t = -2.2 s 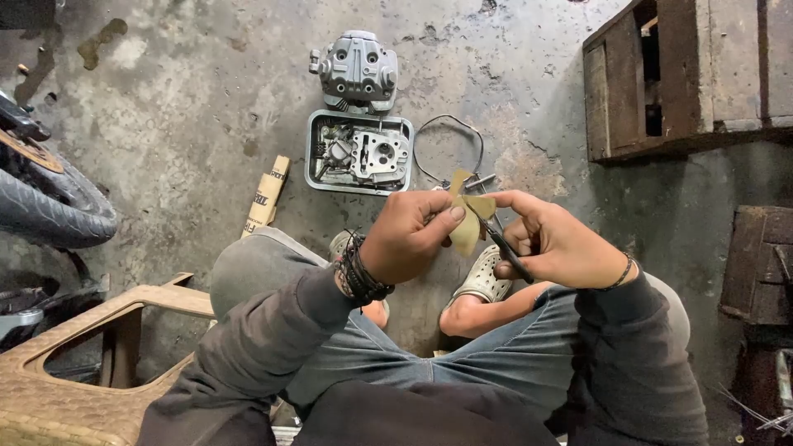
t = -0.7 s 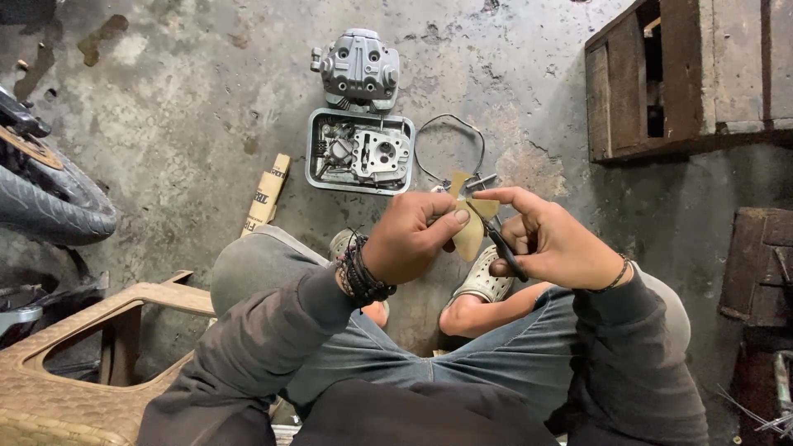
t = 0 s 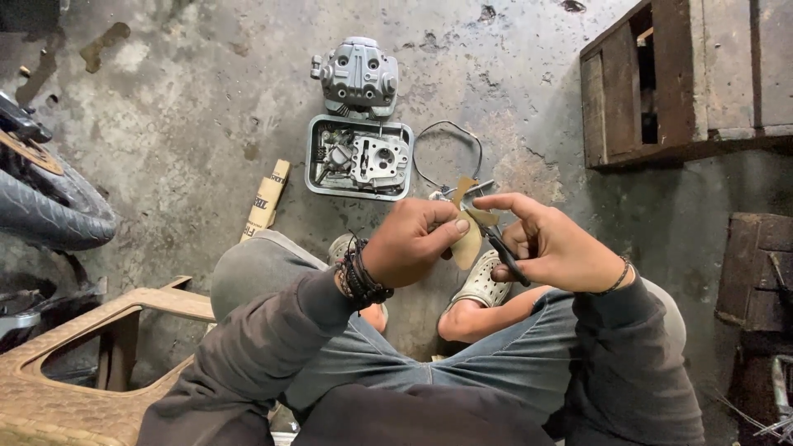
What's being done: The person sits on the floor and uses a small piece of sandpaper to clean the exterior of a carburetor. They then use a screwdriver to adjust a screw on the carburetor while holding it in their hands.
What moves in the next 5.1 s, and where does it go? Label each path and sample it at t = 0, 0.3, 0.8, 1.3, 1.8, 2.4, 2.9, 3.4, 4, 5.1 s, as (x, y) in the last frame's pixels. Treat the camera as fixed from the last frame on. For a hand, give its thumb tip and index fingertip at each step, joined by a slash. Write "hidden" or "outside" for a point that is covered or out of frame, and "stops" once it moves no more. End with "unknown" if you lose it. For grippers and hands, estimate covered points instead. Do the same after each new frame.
small oval piece of tan paper: (466, 244) (465, 252) (459, 256) (454, 262) (444, 270) (418, 175) (438, 168) (423, 169) (447, 196) (434, 234)
tan paper offcut with a hole: (475, 202) (478, 207) (474, 211) (472, 218) (463, 221) (470, 194) stops
black-handled scissors: (501, 247) (503, 249) (501, 251) (499, 257) (513, 258) (499, 193) (453, 242) (446, 245) (449, 265) (449, 265)
left hand: (465, 216)/(460, 243) (467, 224)/(457, 249) (463, 228)/(450, 253) (461, 239)/(446, 257) (452, 248)/(453, 260) (411, 176)/(411, 183) (425, 168)/(439, 158) (425, 173)/(433, 160) (443, 199)/(447, 176) (437, 224)/(428, 213)
right hand: (490, 278)/(474, 206) (498, 281)/(480, 215) (500, 282)/(479, 220) (501, 288)/(476, 228) (510, 284)/(486, 229) (495, 206)/(523, 194) (452, 261)/(454, 257) (444, 266)/(449, 268) (462, 196)/(463, 196) (438, 221)/(441, 218)

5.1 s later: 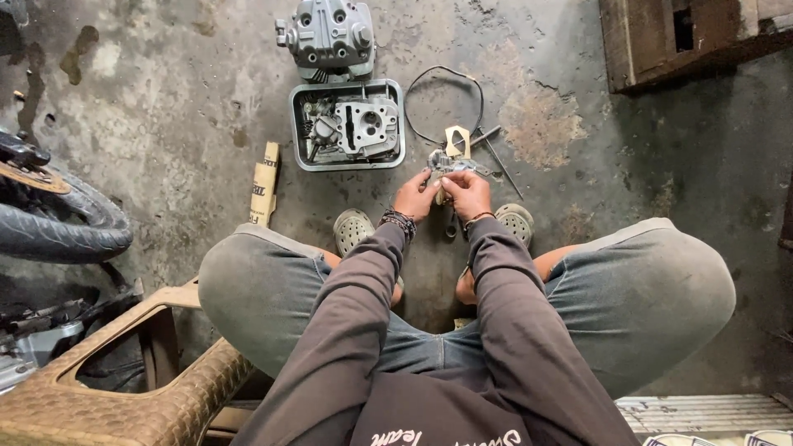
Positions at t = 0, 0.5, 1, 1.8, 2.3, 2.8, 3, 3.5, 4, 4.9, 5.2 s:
small oval piece of tan paper: (440, 191) (431, 178) (433, 165) (403, 278) (397, 263) (388, 267) (390, 262) (376, 256) (387, 268) (391, 273) (409, 269)
metal carburetor with black hose: (449, 170) (453, 148) (460, 154) (450, 264) (436, 260) (420, 254) (424, 249) (410, 257) (421, 248) (442, 250) (450, 246)
left hand: (441, 180)/(431, 170) (422, 158)/(424, 149) (428, 152)/(434, 144) (399, 274)/(430, 216) (378, 256)/(426, 216) (367, 255)/(410, 216) (366, 248)/(417, 215) (392, 251)/(419, 209) (375, 235)/(423, 212) (372, 245)/(426, 218) (393, 251)/(425, 218)
right hand: (443, 176)/(446, 172) (434, 161)/(439, 157) (481, 146)/(487, 128) (458, 257)/(476, 208) (439, 251)/(463, 210) (396, 270)/(378, 244) (402, 264)/(382, 240) (390, 273)/(350, 274) (390, 265)/(378, 262) (386, 302)/(388, 265) (387, 307)/(390, 278)

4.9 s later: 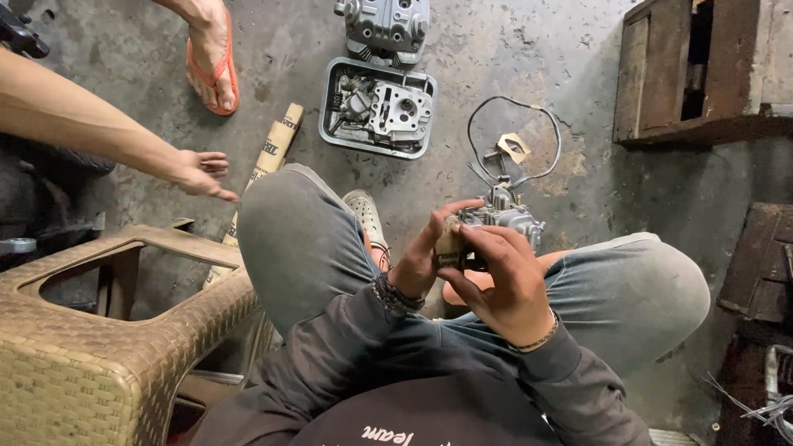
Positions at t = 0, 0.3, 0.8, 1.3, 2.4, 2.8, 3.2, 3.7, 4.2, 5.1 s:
small oval piece of tan paper: (449, 242) (451, 247) (454, 249) (452, 247) (489, 217) (609, 116) (592, 121) (479, 119) (478, 101) (459, 102)
metal carburetor with black hose: (499, 229) (501, 230) (495, 226) (496, 225) (546, 211) (686, 110) (675, 99) (530, 112) (532, 71) (501, 71)
left hand: (433, 213)/(480, 201) (445, 225)/(474, 203) (447, 228)/(477, 205) (441, 225)/(478, 203) (508, 217)/(527, 169) (648, 113)/(649, 73) (620, 116)/(621, 61) (509, 104)/(502, 89) (501, 90)/(480, 61) (469, 89)/(457, 58)
right hand: (443, 266)/(464, 227) (453, 267)/(470, 238) (465, 254)/(459, 230) (459, 257)/(459, 231) (598, 219)/(609, 174) (716, 117)/(719, 61) (698, 100)/(713, 31) (674, 144)/(692, 113) (585, 279)/(590, 274) (599, 274)/(610, 271)

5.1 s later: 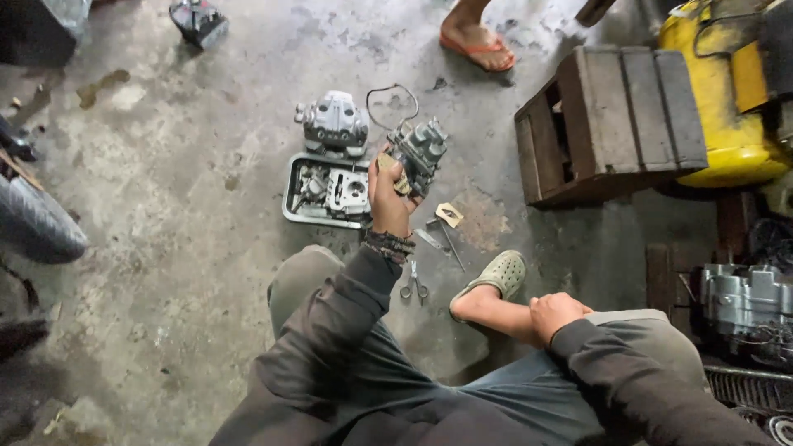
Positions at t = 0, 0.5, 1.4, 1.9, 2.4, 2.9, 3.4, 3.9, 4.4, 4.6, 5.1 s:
small oval piece of tan paper: (393, 173) (386, 168) (421, 191) (416, 193) (404, 189) (419, 205) (425, 207) (424, 206) (419, 200) stops
metal carburetor with black hose: (419, 151) (414, 146) (452, 177) (451, 173) (438, 166) (452, 173) stops
left hand: (397, 163)/(388, 145) (393, 161)/(383, 143) (432, 183)/(429, 164) (427, 185)/(424, 155) (415, 184)/(410, 152) (419, 204)/(411, 161) (430, 210)/(425, 168) (430, 209)/(424, 170) (426, 201)/(422, 173) stops
right hand: (540, 314)/(548, 310) (539, 314)/(543, 315) (521, 305)/(525, 309) (517, 310)/(522, 314) (517, 297)/(516, 302) (429, 227)/(438, 201) (432, 223)/(442, 198) (433, 221)/(439, 199) (431, 210)/(428, 209) (431, 213)/(424, 217) (429, 211)/(423, 217)

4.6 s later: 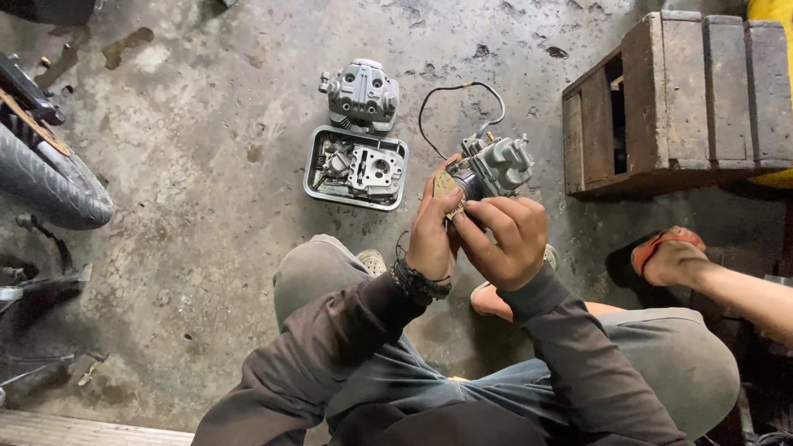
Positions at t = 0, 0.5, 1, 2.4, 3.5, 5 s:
small oval piece of tan paper: (447, 193) (446, 193) (451, 193) (455, 190) (475, 212) (530, 221)
metal carburetor with black hose: (493, 167) (494, 166) (502, 167) (501, 161) (527, 176) (513, 267)
left hand: (455, 192)/(455, 159) (455, 197)/(454, 158) (460, 202)/(458, 158) (445, 189)/(456, 151) (464, 218)/(480, 158) (523, 268)/(521, 196)
right hand: (460, 211)/(451, 216) (458, 211)/(450, 218) (463, 215)/(455, 222) (463, 209)/(456, 218) (467, 301)/(491, 246) (549, 245)/(569, 220)

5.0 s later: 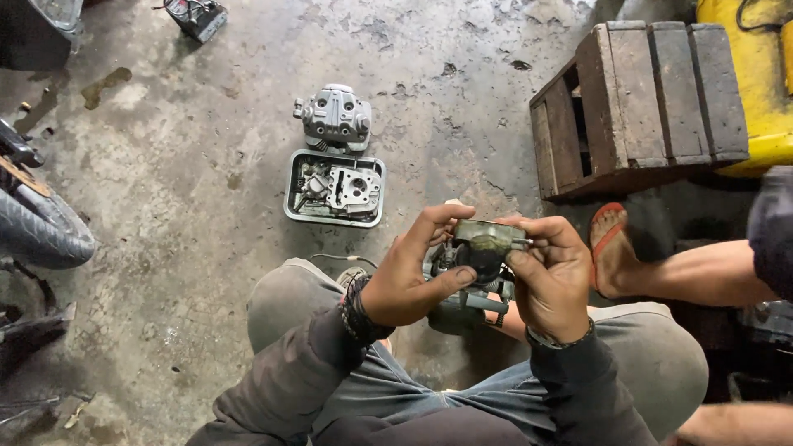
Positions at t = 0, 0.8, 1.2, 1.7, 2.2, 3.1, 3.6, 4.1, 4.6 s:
small oval piece of tan paper: (483, 230) (450, 280) (460, 228) (455, 226) (453, 235) (447, 256) (424, 317) (421, 331) (413, 229)
metal carburetor with black hose: (471, 275) (449, 346) (461, 298) (456, 291) (456, 296) (457, 317) (444, 376) (447, 386) (442, 265)
left hand: (476, 276)/(471, 207) (429, 290)/(441, 281) (438, 239)/(448, 233) (435, 236)/(443, 232) (437, 243)/(445, 240) (465, 266)/(455, 241) (441, 326)/(431, 303) (434, 334)/(427, 316) (419, 224)/(412, 220)
right hand: (505, 252)/(523, 226) (467, 292)/(464, 269) (492, 235)/(479, 217) (482, 233)/(470, 223) (479, 237)/(470, 227) (474, 254)/(467, 247) (445, 309)/(438, 300) (455, 317)/(449, 300) (473, 235)/(475, 232)

